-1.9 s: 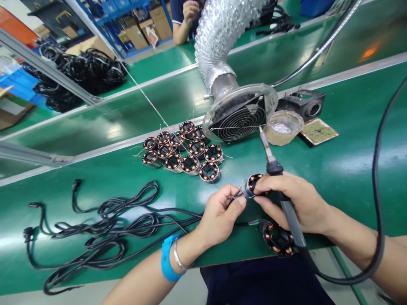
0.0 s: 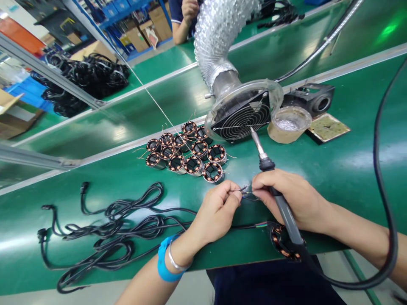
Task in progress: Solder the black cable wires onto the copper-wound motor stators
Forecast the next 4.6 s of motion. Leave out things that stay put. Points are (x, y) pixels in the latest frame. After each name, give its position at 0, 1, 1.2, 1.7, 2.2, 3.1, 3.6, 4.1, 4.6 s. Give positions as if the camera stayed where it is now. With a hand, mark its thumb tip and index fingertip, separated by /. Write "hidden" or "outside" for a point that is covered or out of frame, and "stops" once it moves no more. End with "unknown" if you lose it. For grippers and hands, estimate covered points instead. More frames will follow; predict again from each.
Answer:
soldering iron: (280, 199) (282, 200) (284, 200) (282, 200) (283, 200) (285, 202) (287, 200) (289, 200) (283, 199)
bunch of black power cables: (126, 208) (132, 204) (134, 204) (133, 204) (134, 204) (134, 205) (134, 205) (132, 206) (127, 209)
left hand: (241, 190)/(239, 201) (251, 190)/(242, 200) (252, 190)/(244, 201) (253, 189)/(243, 200) (254, 190)/(247, 204) (254, 196)/(247, 204) (249, 196)/(243, 203) (248, 191)/(242, 201) (247, 191)/(247, 199)

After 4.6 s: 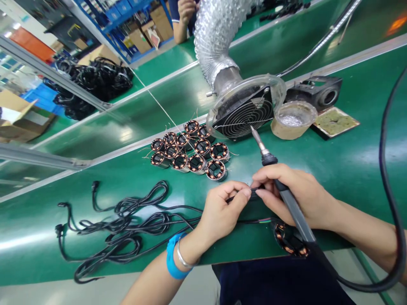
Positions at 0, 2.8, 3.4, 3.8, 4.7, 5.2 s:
soldering iron: (286, 195) hidden hidden (207, 95) (188, 79) (196, 115)
copper-wound motor stator: hidden hidden hidden (173, 108) (190, 85) (173, 89)
copper-wound motor stator: (291, 238) (291, 238) (218, 171) (177, 133) (192, 94) (165, 96)
bunch of black power cables: (134, 206) (88, 211) hidden hidden (114, 117) (114, 117)
thin silver solder wire: (159, 105) (102, 128) hidden hidden hidden hidden
left hand: (250, 188)/(250, 196) (102, 220)/(101, 219) outside unknown

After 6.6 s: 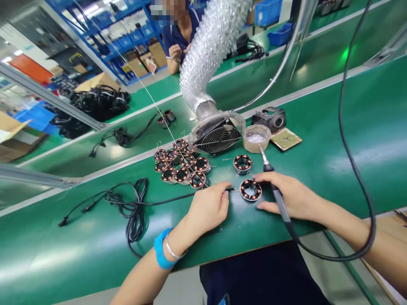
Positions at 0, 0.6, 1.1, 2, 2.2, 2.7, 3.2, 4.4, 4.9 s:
soldering iron: (277, 195) (294, 201) (297, 205) (290, 200) (298, 207) (295, 206) (296, 209) (287, 205) (276, 205)
copper-wound motor stator: (251, 191) (251, 191) (250, 191) (252, 198) (253, 199) (253, 198) (252, 198) (252, 199) (254, 201)
thin silver solder wire: (159, 110) (160, 122) (178, 114) (171, 120) (168, 124) (169, 125) (170, 126) (179, 118) (168, 115)
left hand: (227, 194)/(232, 187) (239, 215)/(234, 215) (247, 200)/(251, 196) (254, 209)/(255, 205) (254, 209)/(254, 204) (255, 210)/(255, 204) (255, 210)/(254, 203) (237, 196)/(249, 190) (240, 198)/(231, 207)
right hand: (261, 199)/(258, 181) (282, 197)/(273, 191) (273, 199)/(277, 192) (266, 195)/(273, 182) (270, 200)/(276, 188) (270, 201)/(277, 189) (267, 198)/(272, 191) (265, 212)/(263, 189) (256, 209)/(255, 189)

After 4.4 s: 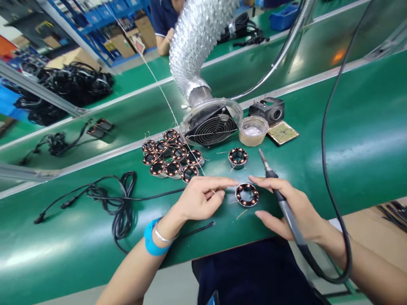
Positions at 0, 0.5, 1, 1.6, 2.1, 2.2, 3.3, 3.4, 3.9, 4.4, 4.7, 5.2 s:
soldering iron: (282, 202) (270, 201) (270, 203) (273, 207) (274, 207) (273, 207) (281, 200) (272, 201) (263, 202) (241, 214) (235, 212) (250, 184)
copper-wound motor stator: (247, 195) (249, 197) (249, 197) (251, 199) (251, 201) (251, 201) (255, 199) stops
black power cable: (124, 206) (124, 206) (124, 206) (124, 206) (124, 206) (124, 206) (119, 210) (115, 211) (110, 214) (111, 212) (109, 212) (113, 213)
thin silver solder wire: (169, 104) (155, 100) (158, 100) (132, 113) (172, 102) (171, 105) (143, 106) (149, 104) (149, 102) (130, 110) (135, 105) (140, 115)
left hand: (231, 192)/(243, 186) (234, 193)/(224, 203) (244, 202)/(232, 210) (237, 213)/(232, 220) (233, 191)/(230, 192) (234, 189)/(227, 195) (231, 199)/(231, 204) (233, 201)/(231, 209) (229, 200)/(232, 205) (210, 183)/(213, 194) (219, 195)/(220, 203) (225, 190)/(222, 198)
right hand: (259, 208)/(259, 185) (250, 204)/(250, 185) (251, 205)/(251, 187) (250, 207)/(252, 189) (251, 209)/(253, 192) (251, 209)/(252, 192) (248, 200)/(252, 186) (242, 201)/(245, 190) (234, 199)/(238, 187) (220, 202)/(222, 196) (219, 204)/(207, 203) (233, 186)/(221, 174)

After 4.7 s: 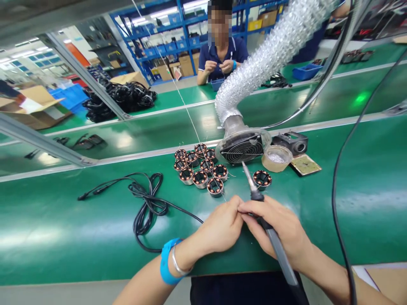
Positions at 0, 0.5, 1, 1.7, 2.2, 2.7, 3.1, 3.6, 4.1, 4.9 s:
soldering iron: (267, 225) (280, 203) (294, 206) (337, 230) (334, 234) (335, 248) (336, 248) (339, 238) (293, 229) (296, 229)
black power cable: (149, 202) (154, 203) (162, 198) (167, 197) stops
thin silver solder wire: (191, 121) (193, 129) (197, 124) (195, 130) stops
left hand: (244, 210)/(244, 218) (251, 205)/(247, 213) (260, 205)/(252, 211) (257, 208)/(256, 216) (259, 206)/(257, 216) (260, 207)/(257, 217) (259, 206)/(256, 216) (259, 207)/(257, 216) (261, 211)/(256, 220) (266, 209)/(256, 219)
right hand: (249, 216)/(242, 210) (262, 202)/(254, 189) (268, 202)/(265, 192) (314, 223)/(302, 216) (311, 224)/(301, 220) (315, 237)/(298, 226) (312, 236)/(297, 224) (313, 227)/(307, 205) (273, 210)/(260, 207) (272, 221)/(269, 209)

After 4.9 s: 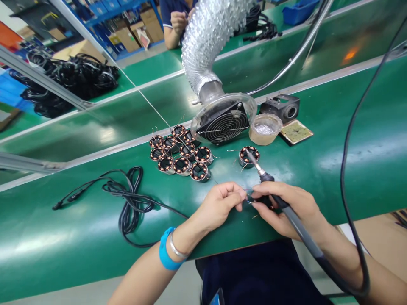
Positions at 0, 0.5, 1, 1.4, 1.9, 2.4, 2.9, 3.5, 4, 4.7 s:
soldering iron: (284, 206) (294, 206) (324, 222) (321, 228) (333, 237) (331, 234) (295, 220) (279, 228) (281, 223) (277, 214)
left hand: (252, 190)/(244, 200) (250, 191)/(241, 201) (246, 191)/(241, 201) (248, 192)/(242, 201) (247, 193)/(242, 202) (249, 192)/(242, 202) (249, 193)/(241, 205) (247, 197)/(239, 209) (251, 195)/(240, 207) (247, 197)/(239, 208)
right hand: (259, 200)/(254, 190) (270, 196)/(263, 184) (296, 212)/(285, 201) (295, 217)/(282, 208) (304, 223)/(289, 210) (302, 218)/(290, 204) (265, 201)/(259, 196) (258, 209)/(247, 207) (259, 205)/(256, 203) (266, 205)/(249, 197)

